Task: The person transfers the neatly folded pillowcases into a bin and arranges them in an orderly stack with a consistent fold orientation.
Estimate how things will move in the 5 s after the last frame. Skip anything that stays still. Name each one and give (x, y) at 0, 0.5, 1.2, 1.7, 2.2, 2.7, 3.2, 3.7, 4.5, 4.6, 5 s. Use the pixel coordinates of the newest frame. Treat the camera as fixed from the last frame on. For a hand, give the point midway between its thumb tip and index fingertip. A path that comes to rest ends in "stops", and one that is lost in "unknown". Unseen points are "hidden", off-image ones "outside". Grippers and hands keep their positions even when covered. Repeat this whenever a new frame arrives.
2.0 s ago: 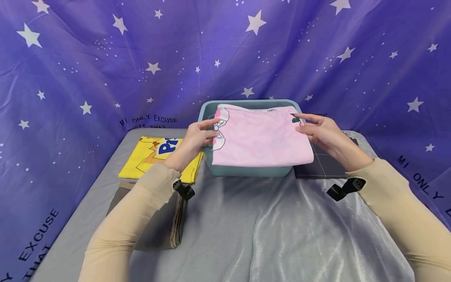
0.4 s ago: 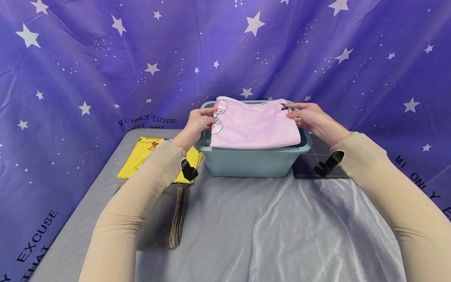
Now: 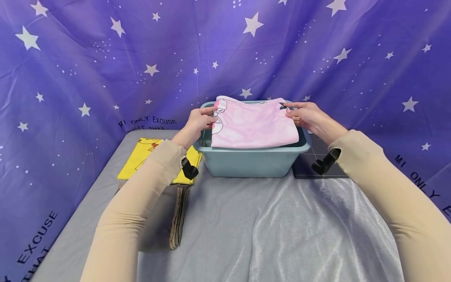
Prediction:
pink folded pillowcase: (254, 124) (253, 124) (252, 131) (248, 142) stops
left hand: (220, 113) (220, 114) (218, 115) (217, 116) (215, 119) (214, 123) (222, 132) (235, 146) (268, 169) (271, 171) (282, 176)
right hand: (289, 109) (288, 110) (287, 113) (287, 118) (285, 121) (287, 125) (300, 133) (316, 138) (339, 149) (342, 150) (350, 154)

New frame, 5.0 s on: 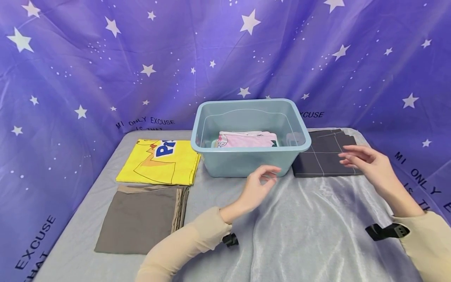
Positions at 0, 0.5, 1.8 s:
left hand: (282, 175) (294, 179) (306, 179)
right hand: (350, 152) (355, 156) (361, 154)

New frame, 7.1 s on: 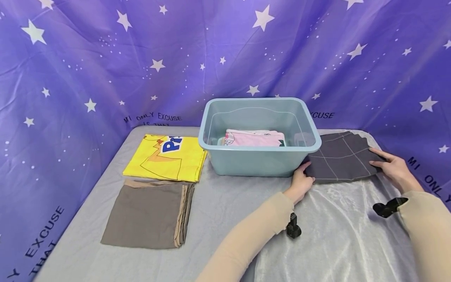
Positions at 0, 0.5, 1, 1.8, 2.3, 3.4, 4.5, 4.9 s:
dark gray checked pillowcase: (342, 157) (346, 160) (354, 165) (368, 162) (373, 156) (362, 141) (319, 124) (302, 120)
left hand: (317, 171) (325, 169) (333, 170) (346, 163) (346, 154) (330, 141) (283, 129) (268, 126)
right hand: (373, 152) (376, 153) (384, 157) (409, 162) (417, 158) (409, 140) (365, 122) (348, 117)

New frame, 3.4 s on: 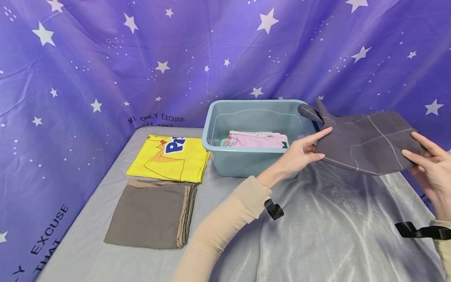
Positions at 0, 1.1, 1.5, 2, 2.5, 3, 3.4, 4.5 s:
dark gray checked pillowcase: (366, 143) (323, 126) (306, 122) (291, 119) (277, 119) (272, 118) (268, 120) (259, 137)
left hand: (334, 143) (286, 131) (271, 127) (255, 124) (243, 123) (237, 122) (234, 123) (224, 124)
right hand: (414, 143) (370, 125) (353, 120) (336, 116) (321, 115) (311, 116) (306, 116) (307, 125)

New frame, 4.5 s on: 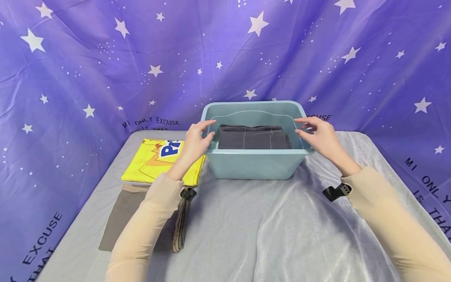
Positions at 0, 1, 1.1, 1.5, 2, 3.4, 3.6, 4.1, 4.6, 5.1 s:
left hand: (217, 127) (195, 138) (191, 142) (180, 152) (164, 161) (132, 189) (128, 191) (120, 196) (117, 199) (119, 200)
right hand: (299, 125) (288, 140) (283, 145) (268, 157) (250, 168) (206, 194) (203, 195) (197, 199) (194, 199) (191, 201)

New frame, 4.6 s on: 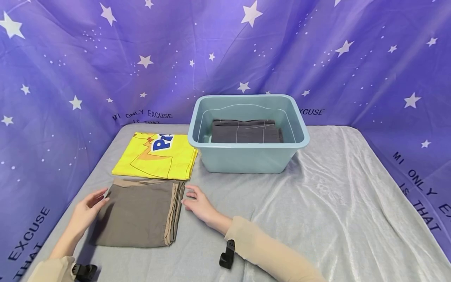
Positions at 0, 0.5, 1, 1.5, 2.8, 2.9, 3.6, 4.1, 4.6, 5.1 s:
brown folded pillowcase: (139, 212) (139, 212) (139, 212) (139, 212) (142, 215) (140, 215) (137, 214) (138, 211) (142, 209) (143, 203)
right hand: (186, 194) (184, 196) (180, 198) (173, 200) (170, 201) (170, 201) (169, 198) (173, 195) (175, 191) (176, 185)

